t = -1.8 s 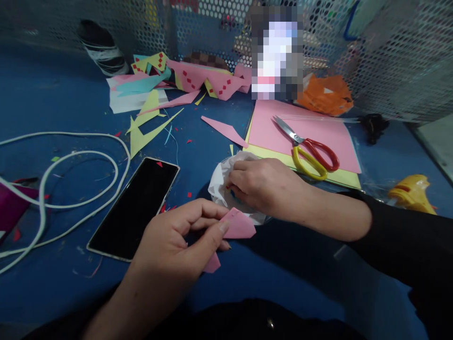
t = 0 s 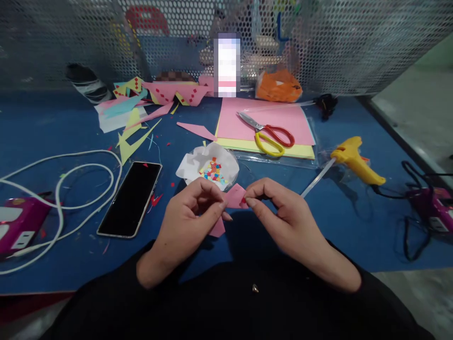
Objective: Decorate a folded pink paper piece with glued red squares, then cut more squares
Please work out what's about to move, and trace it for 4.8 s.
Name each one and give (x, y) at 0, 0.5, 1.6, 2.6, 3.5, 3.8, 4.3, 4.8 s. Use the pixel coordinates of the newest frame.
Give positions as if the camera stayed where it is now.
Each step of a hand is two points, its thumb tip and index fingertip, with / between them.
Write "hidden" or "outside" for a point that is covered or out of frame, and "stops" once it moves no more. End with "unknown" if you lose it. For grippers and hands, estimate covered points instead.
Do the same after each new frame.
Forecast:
folded pink paper piece: (229, 202) (227, 209) (228, 209) (228, 214) (231, 216) (231, 216) (233, 219) (234, 221)
small red paper square: (244, 200) (237, 204) (237, 206) (236, 203) (236, 202) (236, 202) (236, 204) (237, 206)
left hand: (230, 202)/(222, 201) (237, 206)/(236, 207) (236, 205)/(234, 210) (238, 204)/(235, 204) (238, 204)/(235, 209) (237, 205)/(234, 210) (239, 206)/(237, 213) (242, 207)/(236, 213)
right hand: (250, 199)/(246, 205) (245, 203)/(241, 208) (245, 204)/(241, 210) (243, 202)/(243, 211) (243, 203)/(244, 211) (242, 205)/(241, 209) (241, 203)/(241, 193) (242, 204)/(243, 194)

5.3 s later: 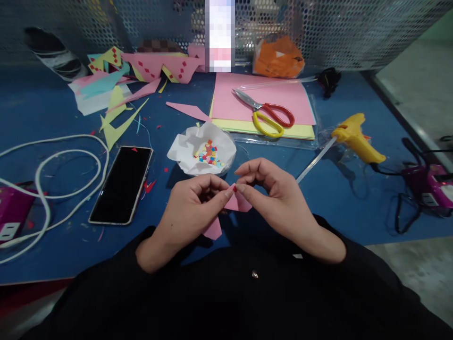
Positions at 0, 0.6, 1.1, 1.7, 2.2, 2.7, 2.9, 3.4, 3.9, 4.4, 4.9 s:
folded pink paper piece: (230, 203) (231, 195) (230, 195) (226, 192) (216, 185) (210, 183) (207, 179) (202, 176) stops
yellow hot glue gun: (355, 137) (355, 137) (355, 137) (355, 137) (351, 135) (421, 114) (295, 197) (265, 210) (263, 209) stops
small red paper square: (235, 188) (239, 182) (237, 182) (231, 179) (221, 169) (213, 166) (208, 162) stops
left hand: (237, 189)/(233, 196) (238, 187)/(231, 195) (235, 186)/(230, 193) (234, 190)/(229, 194) (222, 185)/(222, 183) (214, 175)/(217, 187) (209, 168)/(213, 182) (208, 165)/(211, 182) (209, 167)/(212, 181) stops
right hand: (240, 186)/(238, 176) (241, 176)/(240, 169) (240, 176)/(241, 167) (279, 155)/(280, 145) (345, 149)/(360, 150) (374, 133)/(354, 136) (274, 205)/(265, 196) (247, 215)/(249, 210) (248, 211)/(252, 212) (250, 209)/(254, 213) (251, 209)/(256, 216)

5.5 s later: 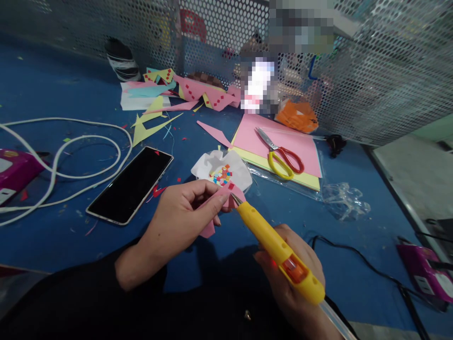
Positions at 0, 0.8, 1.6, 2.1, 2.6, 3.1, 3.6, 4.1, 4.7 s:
folded pink paper piece: (225, 198) (223, 195) (225, 198) (215, 195) (207, 196) (211, 207) (210, 210) (210, 210) (211, 201)
yellow hot glue gun: (280, 249) (279, 246) (317, 222) (368, 190) (361, 198) stops
small red paper square: (231, 186) (233, 187) (232, 186) (222, 183) (212, 185) (220, 201) (221, 204) (221, 203) (218, 193)
left hand: (234, 192)/(229, 205) (232, 195)/(232, 200) (233, 192)/(229, 201) (223, 192)/(219, 198) (212, 192)/(210, 201) (215, 205)/(219, 214) (214, 206)/(221, 215) (215, 205)/(222, 214) (219, 197)/(221, 205)
right hand: (259, 246)/(264, 257) (258, 244)/(263, 253) (306, 228)/(282, 230) (355, 198)/(356, 200) unknown

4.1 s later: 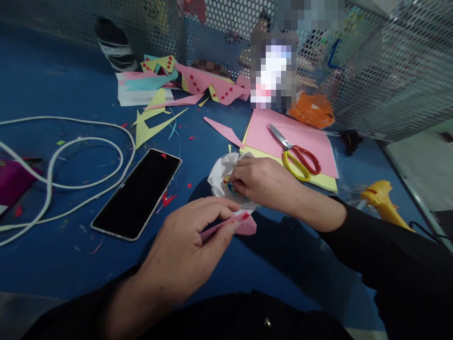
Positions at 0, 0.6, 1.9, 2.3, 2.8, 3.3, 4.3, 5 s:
folded pink paper piece: (233, 225) (236, 217) (287, 216) (282, 216) (281, 217) (285, 216) (287, 218) (283, 232)
small red paper square: (245, 216) (243, 207) (305, 201) (292, 203) (293, 207) (296, 205) (298, 207) (290, 217)
small red paper square: hidden (265, 181) (305, 222) (298, 226) (292, 227) (296, 227) (305, 222) (296, 225)
left hand: (239, 220)/(247, 229) (248, 213)/(246, 219) (295, 224)/(283, 217) (294, 229)/(285, 226) (292, 229)/(286, 232) (294, 230)/(289, 231) (299, 233)/(288, 232) (295, 223)/(285, 214)
right hand: (238, 181)/(234, 185) (269, 182)/(265, 186) (310, 222)/(304, 224) (308, 223)/(302, 228) (299, 226)/(294, 227) (301, 227)/(300, 228) (309, 223)/(310, 228) (302, 227)/(304, 234)

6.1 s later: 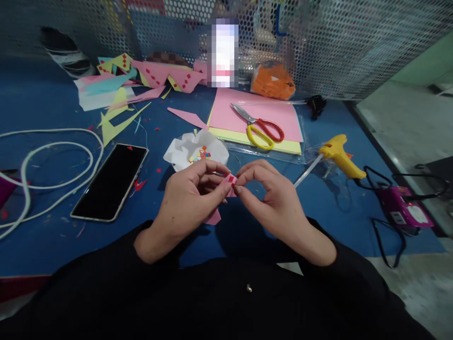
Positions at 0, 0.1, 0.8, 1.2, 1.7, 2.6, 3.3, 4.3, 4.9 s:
folded pink paper piece: (227, 189) (227, 189) (224, 191) (226, 193) (227, 185) (230, 184) (219, 181) (211, 176) (205, 168)
yellow hot glue gun: (340, 155) (340, 155) (340, 155) (340, 155) (340, 155) (340, 155) (340, 155) hidden (278, 213)
small red paper square: (231, 178) (231, 179) (228, 178) (227, 180) (234, 172) (241, 172) (228, 165) (220, 158) (213, 151)
small red paper square: (234, 185) (234, 186) (231, 186) (233, 184) (236, 181) (240, 179) (229, 173) (222, 166) (216, 159)
left hand: (237, 184)/(231, 174) (237, 184)/(231, 174) (233, 179)/(229, 172) (238, 185)/(229, 173) (239, 180)/(228, 171) (241, 186)/(235, 193) (229, 176)/(224, 189) (223, 172)/(219, 188) (219, 166)/(214, 181)
right hand: (239, 187)/(238, 190) (239, 187)/(239, 191) (244, 186)/(241, 179) (243, 188)/(239, 182) (242, 180)/(246, 168) (241, 178)/(250, 162) (281, 153)/(273, 174) unknown

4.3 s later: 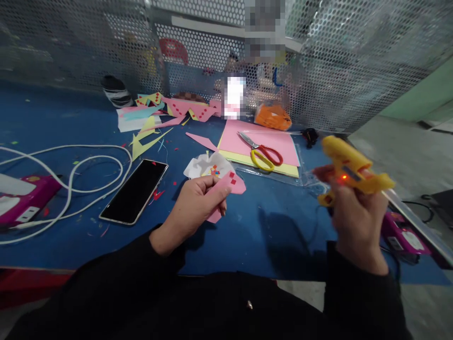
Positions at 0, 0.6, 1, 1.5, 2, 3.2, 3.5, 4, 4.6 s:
folded pink paper piece: (224, 189) (219, 182) stops
left hand: (233, 186)/(229, 199) (230, 181)/(226, 193) (229, 181)/(226, 194) (228, 182)/(226, 195) (228, 181)/(225, 196) (230, 181)/(226, 195) (230, 181)/(225, 195) (230, 182)/(225, 195) (225, 180)/(224, 193)

